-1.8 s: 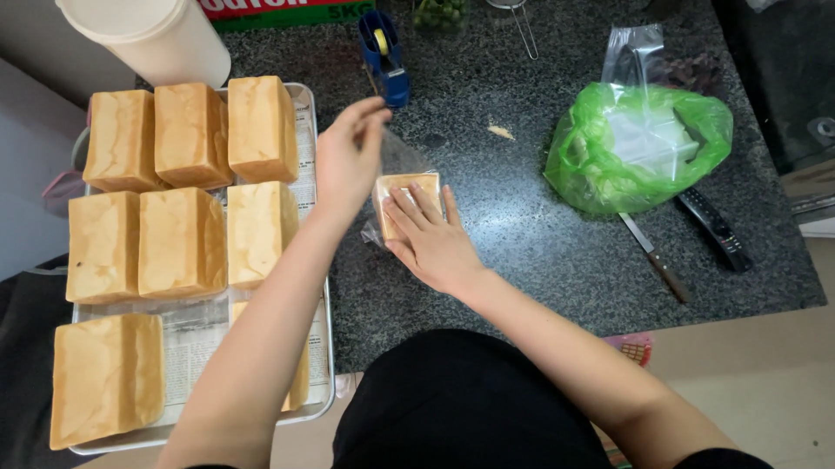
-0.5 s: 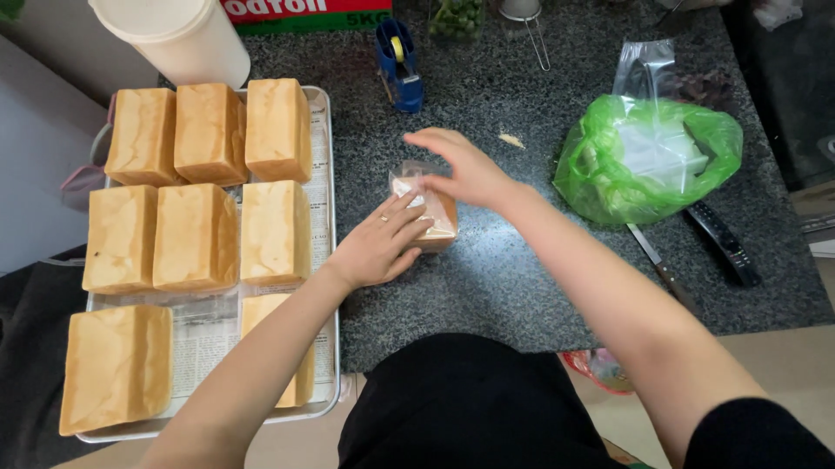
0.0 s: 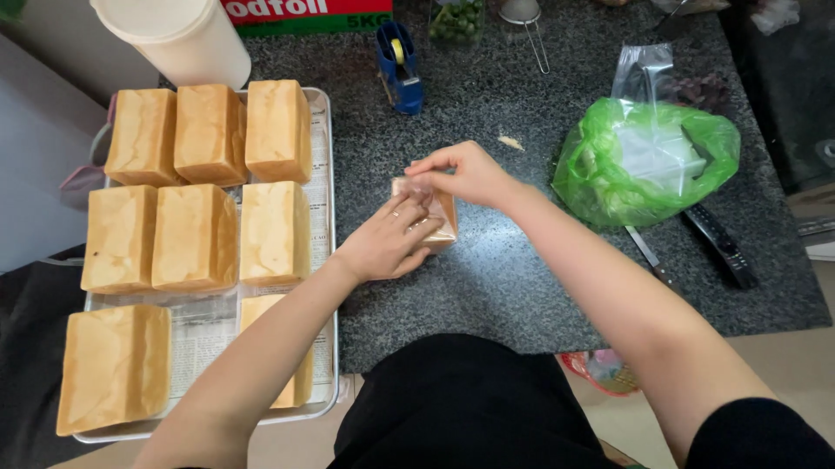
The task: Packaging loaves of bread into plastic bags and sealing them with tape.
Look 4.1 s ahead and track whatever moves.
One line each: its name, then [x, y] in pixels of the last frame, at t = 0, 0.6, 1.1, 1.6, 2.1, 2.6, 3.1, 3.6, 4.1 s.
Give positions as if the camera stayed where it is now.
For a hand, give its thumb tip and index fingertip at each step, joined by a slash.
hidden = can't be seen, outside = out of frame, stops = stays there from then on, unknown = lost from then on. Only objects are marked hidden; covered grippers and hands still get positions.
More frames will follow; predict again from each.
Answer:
bread loaf in clear plastic bag: [425, 211] [429, 215] [427, 213] [429, 214] [426, 214] [428, 197] [428, 188] stops
blue tape dispenser: [399, 68] [399, 68] [399, 68] [399, 68] [399, 68] [399, 68] [406, 59] [430, 102] [484, 167]
left hand: [426, 253]/[441, 217] [422, 258]/[444, 217] [423, 253]/[434, 221] [423, 252]/[440, 224] [424, 247]/[429, 202] [428, 228]/[431, 203] [432, 225]/[435, 196] [433, 228]/[434, 201] [440, 228]/[439, 199]
right hand: [417, 185]/[407, 176] [436, 199]/[426, 193] [427, 225]/[417, 181] [437, 214]/[425, 196] [440, 247]/[425, 226] [476, 156]/[471, 151] [411, 97]/[428, 76] [433, 134]/[445, 125] [506, 175]/[499, 182]

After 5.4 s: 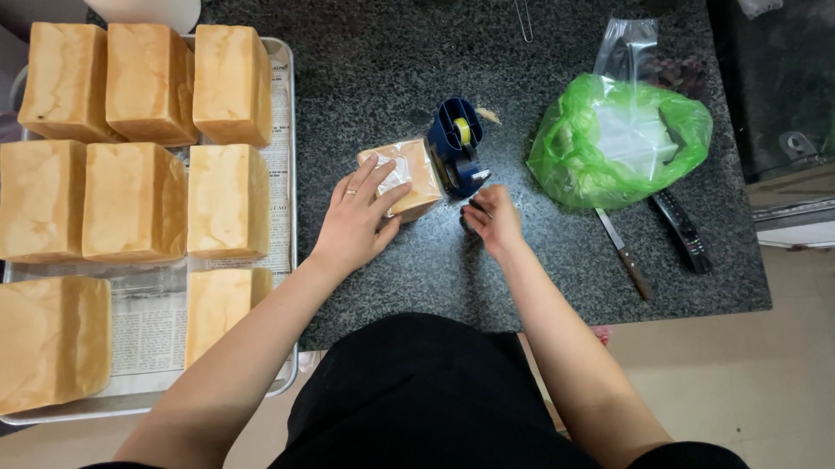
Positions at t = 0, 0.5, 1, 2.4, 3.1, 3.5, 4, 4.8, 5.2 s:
left hand: [398, 219]/[407, 186] [397, 219]/[406, 186] [397, 218]/[406, 185] [400, 224]/[393, 176] [400, 219]/[409, 191] [400, 220]/[408, 191] [415, 215]/[408, 191] [416, 206]/[406, 190] [427, 204]/[412, 154]
right hand: [487, 187]/[480, 192] [486, 169]/[489, 178] [492, 180]/[481, 182] [435, 198]/[454, 182] [428, 214]/[448, 204] [438, 212]/[446, 206] [443, 214]/[442, 207] [453, 223]/[452, 221] [452, 229]/[448, 226]

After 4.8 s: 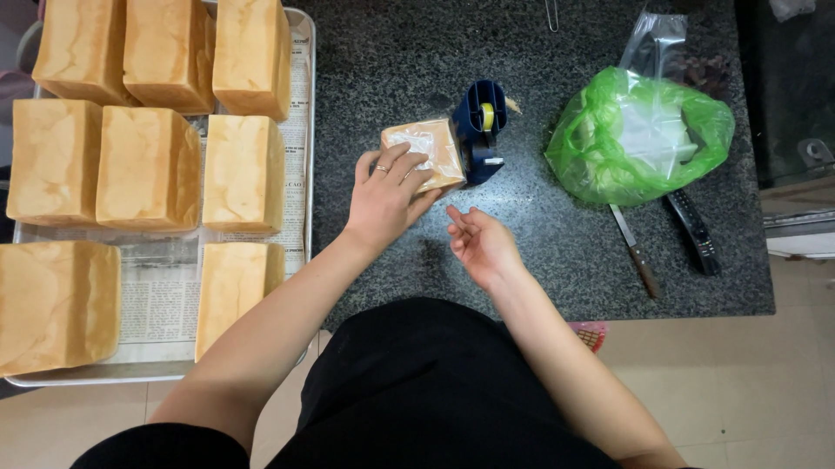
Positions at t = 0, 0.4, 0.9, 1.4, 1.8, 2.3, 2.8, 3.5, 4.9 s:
bread loaf in clear plastic bag: [423, 158] [425, 158] [434, 167] [438, 186] [429, 185] [419, 192] stops
left hand: [435, 193]/[427, 176] [446, 192]/[437, 139] [450, 192]/[458, 94] [418, 222]/[349, 143] [411, 233]/[391, 175] [377, 233]/[343, 176] [361, 199]/[363, 192] [351, 201]/[356, 192] [389, 189]/[384, 173]
right hand: [469, 213]/[467, 211] [467, 219]/[462, 216] [455, 234]/[452, 240] [511, 176]/[469, 159] [458, 184]/[460, 163] [477, 213]/[496, 171] [481, 204]/[478, 190] [495, 181]/[490, 177] [448, 189]/[440, 178]

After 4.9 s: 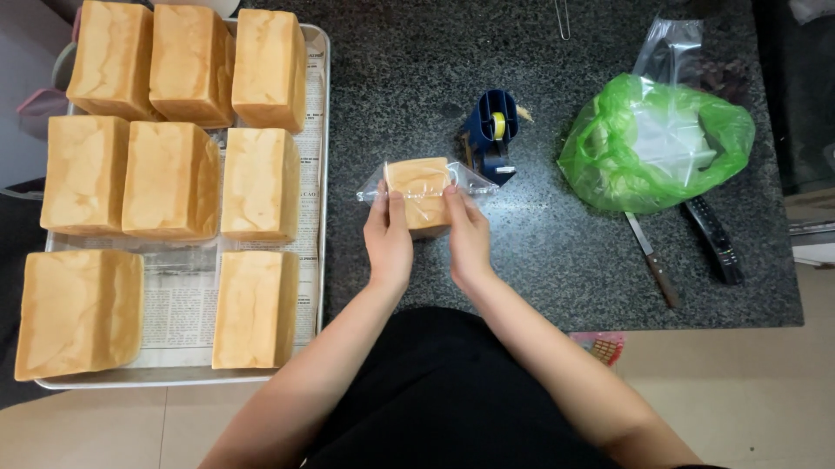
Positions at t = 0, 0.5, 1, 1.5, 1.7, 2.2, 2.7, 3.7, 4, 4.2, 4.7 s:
left hand: [394, 194]/[389, 180] [410, 210]/[386, 173] [424, 237]/[417, 196] [419, 239]/[420, 198] [420, 240]/[421, 198] [446, 238]/[458, 193] [448, 245]/[447, 190] [423, 238]/[408, 187] [420, 238]/[418, 193] [420, 240]/[429, 199] [424, 242]/[427, 202]
right hand: [451, 193]/[444, 183] [448, 194]/[452, 171] [444, 193]/[458, 169] [475, 186]/[477, 163] [478, 186]/[481, 162] [485, 183]/[502, 146] [466, 191]/[462, 171] [414, 231]/[456, 176] [414, 229]/[450, 176] [422, 225]/[452, 173] [461, 208]/[469, 162]

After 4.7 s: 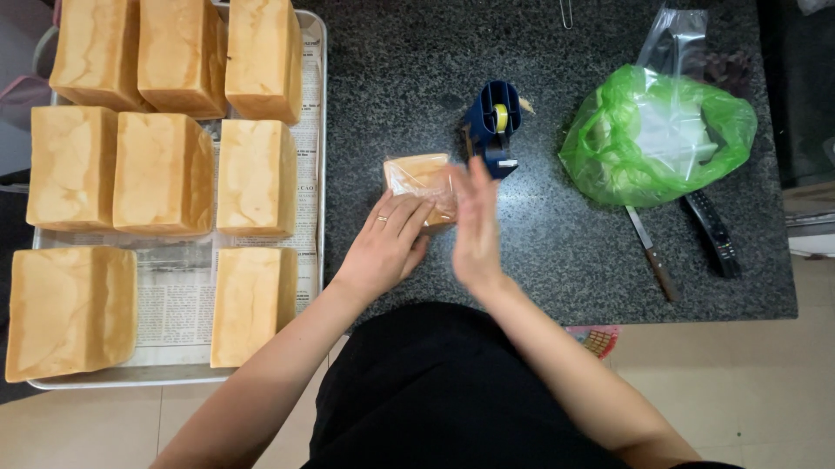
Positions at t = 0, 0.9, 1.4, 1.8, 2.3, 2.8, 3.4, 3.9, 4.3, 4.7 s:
right hand: [462, 207]/[470, 159] [515, 147]/[510, 153] [522, 166]/[514, 167] [516, 178]/[512, 178] [516, 162]/[504, 178] [511, 177]/[503, 178] [478, 200]/[470, 200] [497, 182]/[496, 171] [436, 189]/[462, 149] [433, 190]/[459, 147]

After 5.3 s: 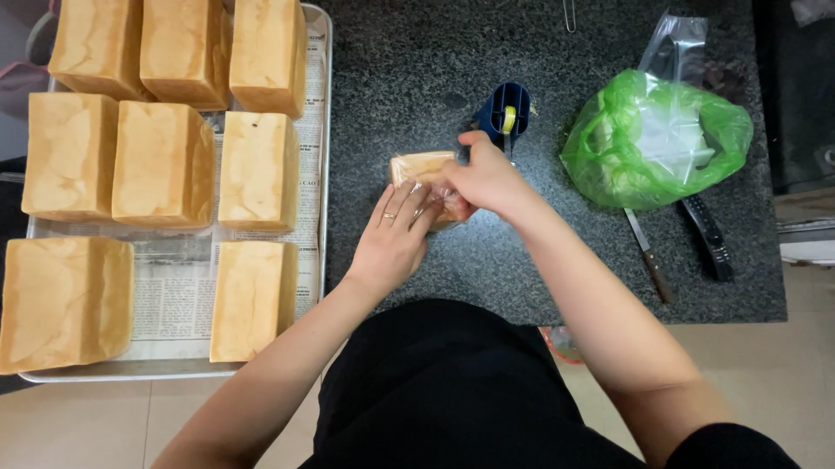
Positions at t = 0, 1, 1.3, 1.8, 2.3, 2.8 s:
left hand: [420, 238]/[436, 200] [417, 240]/[447, 201] [433, 248]/[470, 201] [400, 174]/[377, 159] [378, 176]/[405, 175] [361, 158]/[380, 174]
right hand: [447, 166]/[464, 139] [511, 148]/[489, 148] [519, 157]/[504, 155] [464, 170]/[464, 161] [471, 168]/[446, 170] [498, 140]/[471, 161]

